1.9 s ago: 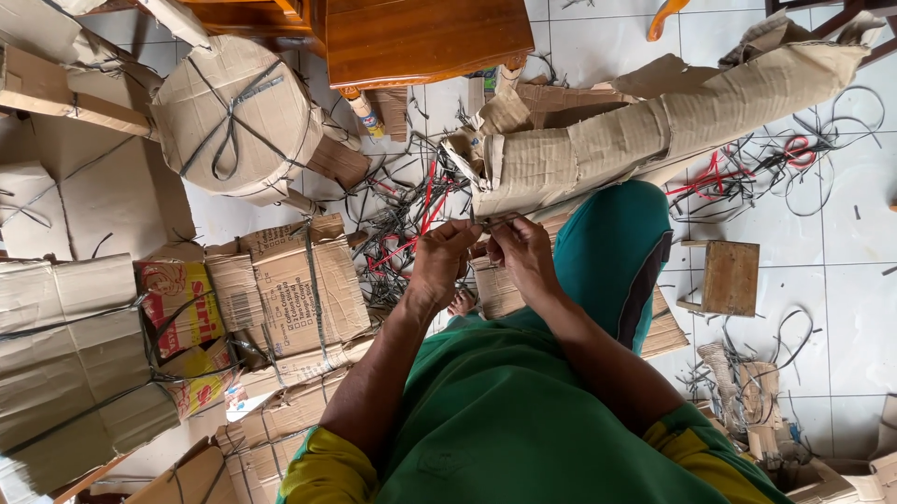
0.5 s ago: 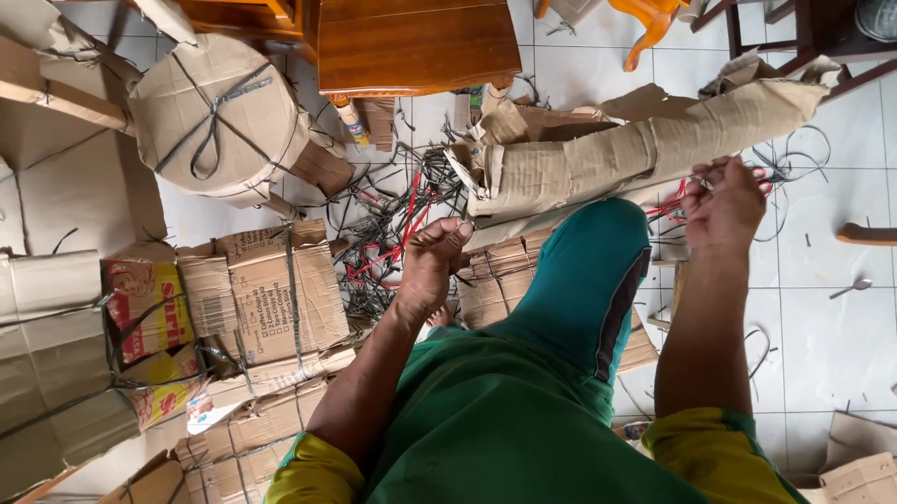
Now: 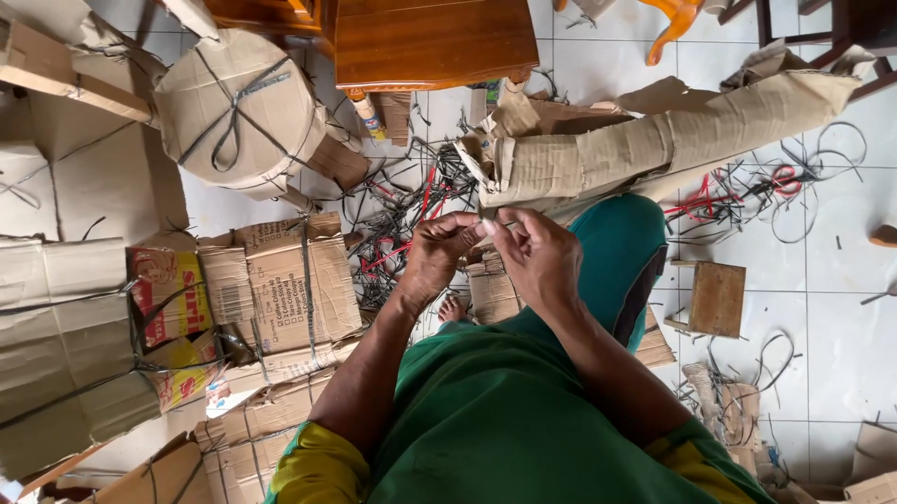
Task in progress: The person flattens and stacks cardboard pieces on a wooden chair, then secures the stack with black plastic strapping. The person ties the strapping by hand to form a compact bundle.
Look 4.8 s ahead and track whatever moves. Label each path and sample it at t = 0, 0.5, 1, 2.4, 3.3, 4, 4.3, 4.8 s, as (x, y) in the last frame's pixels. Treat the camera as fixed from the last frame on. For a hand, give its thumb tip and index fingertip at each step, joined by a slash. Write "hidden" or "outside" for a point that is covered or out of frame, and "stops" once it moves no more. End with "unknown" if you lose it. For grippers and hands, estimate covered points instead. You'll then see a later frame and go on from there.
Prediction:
left hand: (491, 224)/(490, 219) (500, 222)/(501, 227) (488, 223)/(484, 226) (456, 199)/(461, 203) (460, 174)/(459, 200) (472, 183)/(457, 206) stops
right hand: (496, 222)/(502, 216) (501, 231)/(499, 237) (495, 231)/(493, 235) (515, 223)/(507, 235) (494, 220)/(501, 243) (498, 224)/(498, 222) (501, 225)/(490, 226) (494, 225)/(483, 229)

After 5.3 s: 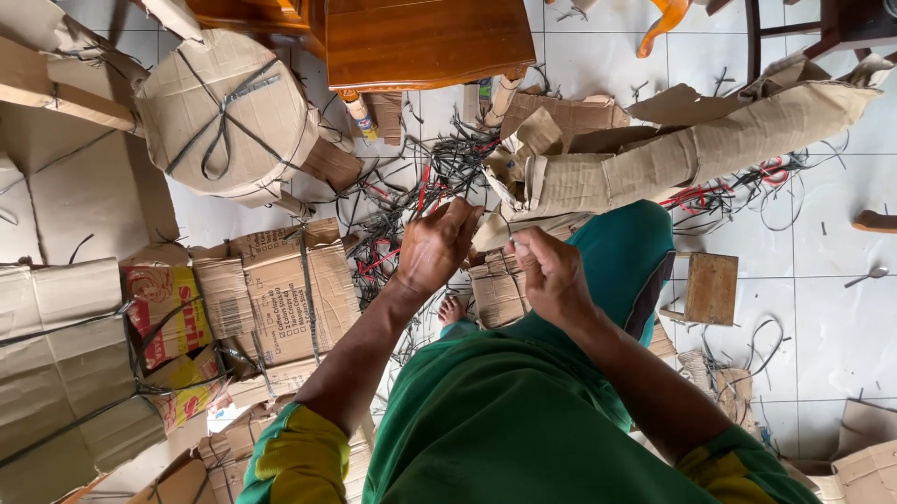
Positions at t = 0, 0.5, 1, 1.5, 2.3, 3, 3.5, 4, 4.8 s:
left hand: (479, 211)/(465, 225) (468, 224)/(468, 229) (483, 236)/(488, 232) (468, 236)/(478, 227) (478, 236)/(491, 234) (480, 242)/(493, 235) (486, 241)/(491, 233) (471, 206)/(474, 207) (482, 212)/(491, 215)
right hand: (521, 243)/(507, 249) (507, 249)/(491, 230) (498, 254)/(489, 219) (494, 266)/(490, 222) (496, 243)/(499, 227) (500, 240)/(495, 239) (497, 240)/(489, 252) (529, 236)/(521, 250) (520, 248)/(501, 251)

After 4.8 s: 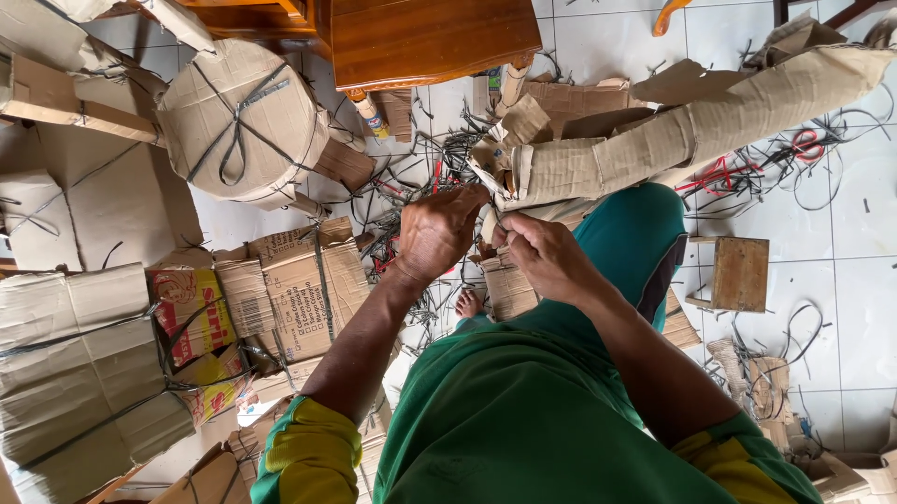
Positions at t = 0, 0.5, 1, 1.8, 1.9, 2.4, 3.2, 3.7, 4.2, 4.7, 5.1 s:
black plastic strap: (496, 210) (490, 216) (483, 218) (479, 219) (478, 221) (493, 221) (493, 214) (491, 204) (633, 183) stops
left hand: (476, 202)/(485, 205) (480, 202)/(481, 200) (488, 236)/(491, 236) (470, 232)/(457, 211) (473, 234)/(458, 212) (473, 220)/(455, 200) (475, 208)/(476, 218) (476, 192)/(464, 205) (485, 240)/(448, 200) (525, 228)/(492, 243) (518, 232)/(485, 233)
right hand: (517, 238)/(499, 241) (506, 251)/(488, 250) (494, 242)/(477, 214) (487, 239)/(483, 215) (488, 230)/(482, 220) (525, 223)/(522, 231) (507, 234)/(487, 229) (511, 231)/(503, 230) (537, 264)/(529, 229) (557, 314)/(545, 296) (576, 333)/(562, 314)

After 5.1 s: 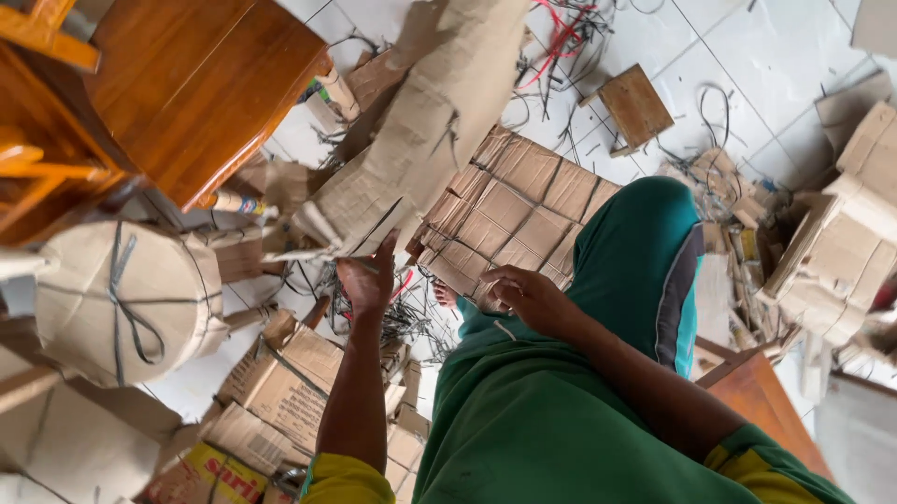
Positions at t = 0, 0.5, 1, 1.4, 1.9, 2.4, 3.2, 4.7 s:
creased brown cardboard sheet: (833, 262) (833, 262) (833, 262) (833, 262) (833, 262) (833, 262) (833, 262) outside
left hand: (404, 235)/(381, 254) (401, 231)/(387, 226) (444, 347)/(437, 302) (640, 361)/(624, 360) (646, 315)/(627, 307) (718, 257)/(697, 254) (751, 242)/(721, 231) (801, 246)/(773, 242)
right hand: (501, 289)/(483, 279) (553, 297)/(536, 294) (655, 316)/(635, 312) (748, 368)/(735, 360) (796, 396)/(780, 384) (814, 357)/(800, 346) (831, 314)/(818, 307) outside

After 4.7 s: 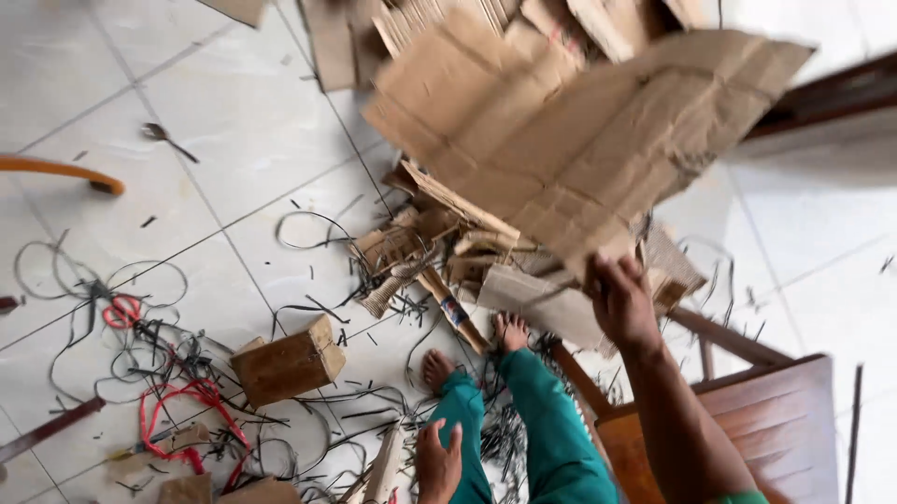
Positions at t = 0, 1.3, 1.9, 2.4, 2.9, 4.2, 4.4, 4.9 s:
creased brown cardboard sheet: (575, 133) outside outside outside outside outside outside outside
left hand: (452, 423)/(444, 420) outside outside outside outside outside outside outside
right hand: (590, 273)/(587, 272) outside outside outside outside outside outside outside

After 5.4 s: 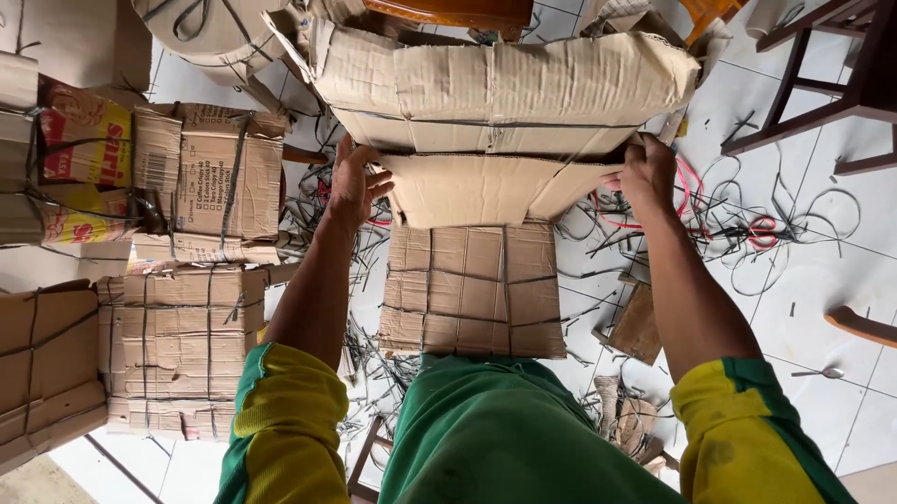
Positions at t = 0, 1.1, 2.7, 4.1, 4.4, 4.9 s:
left hand: (377, 159)/(355, 135) (386, 168)/(376, 149) (303, 394)/(306, 386) (543, 413)/(557, 408) (585, 402)/(586, 398) (667, 405)/(630, 387)
right hand: (632, 145)/(618, 142) (617, 123)/(599, 136) (455, 434)/(459, 435) outside (762, 493)/(756, 485) (786, 427)/(778, 432)

